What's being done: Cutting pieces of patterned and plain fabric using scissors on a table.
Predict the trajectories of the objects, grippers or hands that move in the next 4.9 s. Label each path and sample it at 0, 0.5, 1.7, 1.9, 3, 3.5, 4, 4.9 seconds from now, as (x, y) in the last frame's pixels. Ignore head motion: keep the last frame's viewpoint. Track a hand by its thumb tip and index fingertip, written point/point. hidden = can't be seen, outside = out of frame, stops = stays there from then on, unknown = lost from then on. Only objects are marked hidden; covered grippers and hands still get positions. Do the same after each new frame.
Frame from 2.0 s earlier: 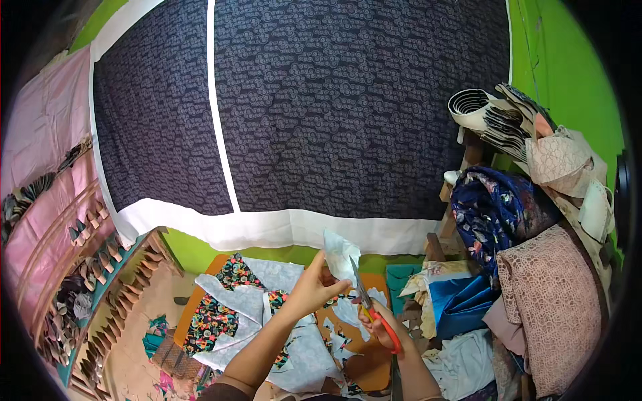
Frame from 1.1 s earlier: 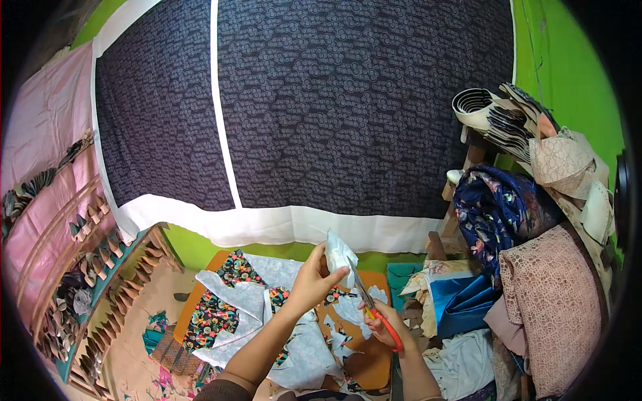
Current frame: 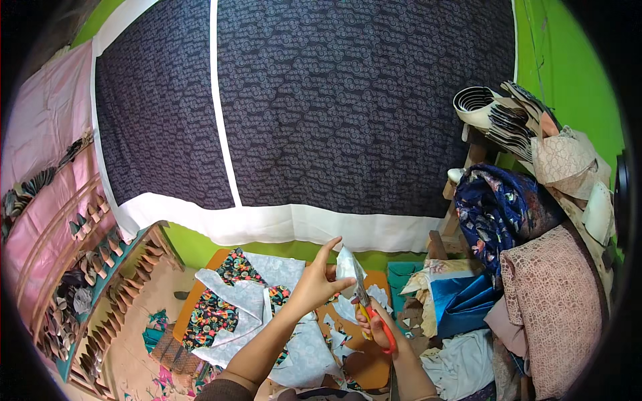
red and yellow handled scissors: (366, 304) (367, 305) (364, 315) (362, 315) (359, 317) (359, 316) (359, 317) (358, 321)
small pale fabric piece: (348, 268) (348, 272) (349, 278) (345, 282) (345, 277) (346, 282) (346, 280) (345, 286)
left hand: (353, 282)/(338, 238) (348, 272)/(331, 247) (345, 278)/(343, 283) (342, 278)/(340, 283) (345, 277)/(343, 277) (342, 278)/(338, 279) (345, 280)/(342, 281) (342, 283)/(336, 290)
right hand: (379, 318)/(354, 303) (366, 314)/(356, 305) (377, 319)/(351, 307) (372, 319)/(350, 308) (373, 326)/(348, 314) (369, 323)/(347, 318) (362, 326)/(351, 314) (366, 327)/(347, 319)

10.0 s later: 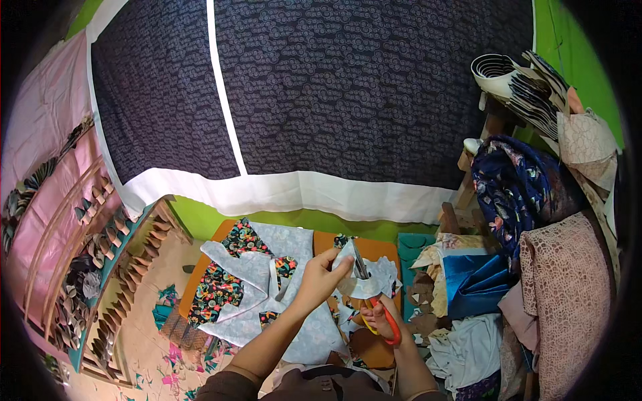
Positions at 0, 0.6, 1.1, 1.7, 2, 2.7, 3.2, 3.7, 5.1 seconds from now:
red and yellow handled scissors: (371, 298) (370, 300) (369, 301) (369, 301) (370, 299) (373, 296) (361, 303) (343, 319) (346, 322)
small pale fabric piece: (351, 271) (352, 270) (351, 272) (351, 275) (351, 275) (351, 275) (323, 277) (308, 294) hidden
left hand: (350, 257)/(344, 266) (353, 265)/(350, 269) (350, 263)/(347, 272) (350, 262)/(347, 267) (352, 262)/(347, 263) (354, 267)/(349, 270) (327, 255)/(327, 262) (304, 281)/(308, 284) (334, 274)/(328, 266)
right hand: (381, 305)/(359, 300) (379, 308)/(359, 308) (375, 306)/(360, 306) (373, 309)/(359, 308) (377, 305)/(359, 305) (377, 304)/(365, 303) (355, 304)/(361, 300) (342, 328)/(350, 319) (400, 280)/(396, 274)

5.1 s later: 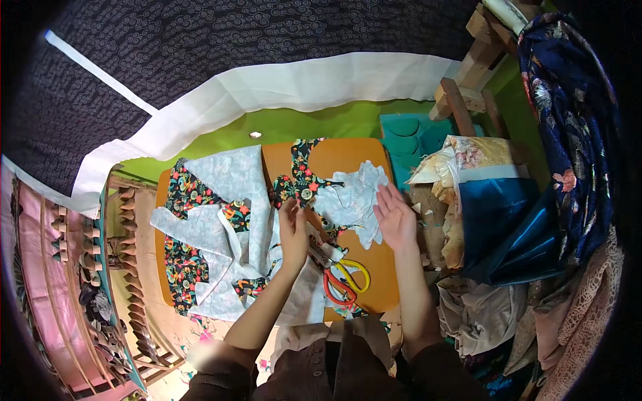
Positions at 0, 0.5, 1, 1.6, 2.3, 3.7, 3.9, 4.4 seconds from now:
red and yellow handled scissors: (332, 268) (332, 268) (332, 268) (332, 268) (332, 268) (332, 267) (331, 269) (335, 295)
large floral fabric with pale reverse side: (233, 233) (233, 233) (240, 232) (229, 235) (222, 243) (250, 239) (247, 234) (243, 233)
left hand: (301, 211)/(292, 198) (233, 267)/(230, 256) (255, 299)/(251, 278) (204, 253)/(220, 255) (178, 251)/(195, 242) (279, 243)/(293, 242) (275, 256)/(282, 252) (285, 262)/(279, 270)
right hand: (396, 199)/(389, 186) (311, 273)/(302, 265) (270, 286)/(275, 275) (257, 278)/(256, 271) (228, 286)/(239, 250) (345, 278)/(351, 256) (341, 288)/(352, 263) (320, 304)/(340, 287)

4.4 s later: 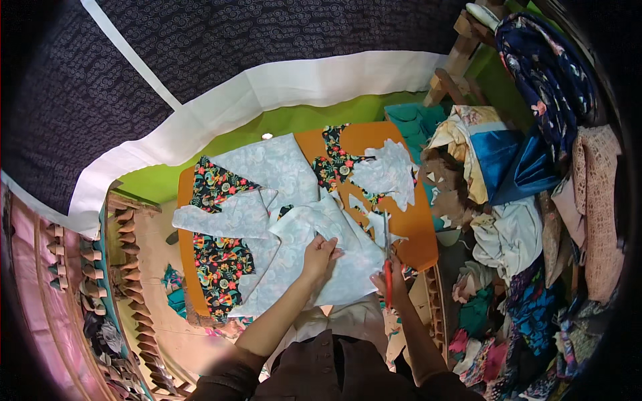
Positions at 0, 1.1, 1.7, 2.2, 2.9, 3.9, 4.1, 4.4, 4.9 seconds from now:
red and yellow handled scissors: (388, 261) (353, 291) (355, 294) (353, 291) (351, 290) (351, 292) (352, 292) (351, 293) (343, 292)
large floral fabric with pale reverse side: (281, 223) (287, 229) (284, 232) (282, 232) (278, 234) stops
left hand: (336, 238)/(331, 247) (330, 268)/(324, 275) (332, 271)/(325, 277) (330, 273)/(323, 278) (329, 281)/(320, 281) (330, 291)/(322, 288) (328, 292)/(320, 290) (321, 280)/(319, 281) (320, 281)/(322, 281)
right hand: (373, 276)/(387, 256) (363, 301)/(343, 295) (368, 298)/(348, 298) (369, 291)/(349, 297) (366, 294)/(348, 294) (365, 291)/(347, 300) (364, 296)/(350, 299) (362, 300)/(349, 299) (359, 296)/(343, 297)

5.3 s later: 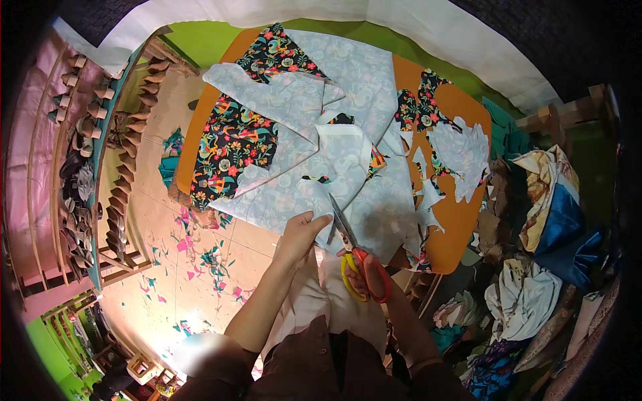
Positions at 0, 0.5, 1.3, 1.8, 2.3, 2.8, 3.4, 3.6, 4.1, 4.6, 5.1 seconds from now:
left hand: (330, 217)/(331, 220) (331, 224)/(330, 231) (329, 209)/(328, 215) (329, 210)/(330, 217) (331, 220)/(333, 220) (328, 216)/(332, 214) (326, 215)/(328, 211) (329, 222)/(331, 217) (327, 222)/(329, 219) (323, 204)/(326, 204) (330, 212)/(329, 218)
right hand: (373, 254)/(340, 255) (369, 255)/(344, 254) (369, 257)/(341, 253) (371, 262)/(342, 255) (368, 268)/(343, 244) (357, 263)/(343, 242) (362, 256)/(341, 245) (362, 260)/(343, 240) (371, 257)/(346, 243) (357, 265)/(348, 247) (350, 266)/(344, 244)

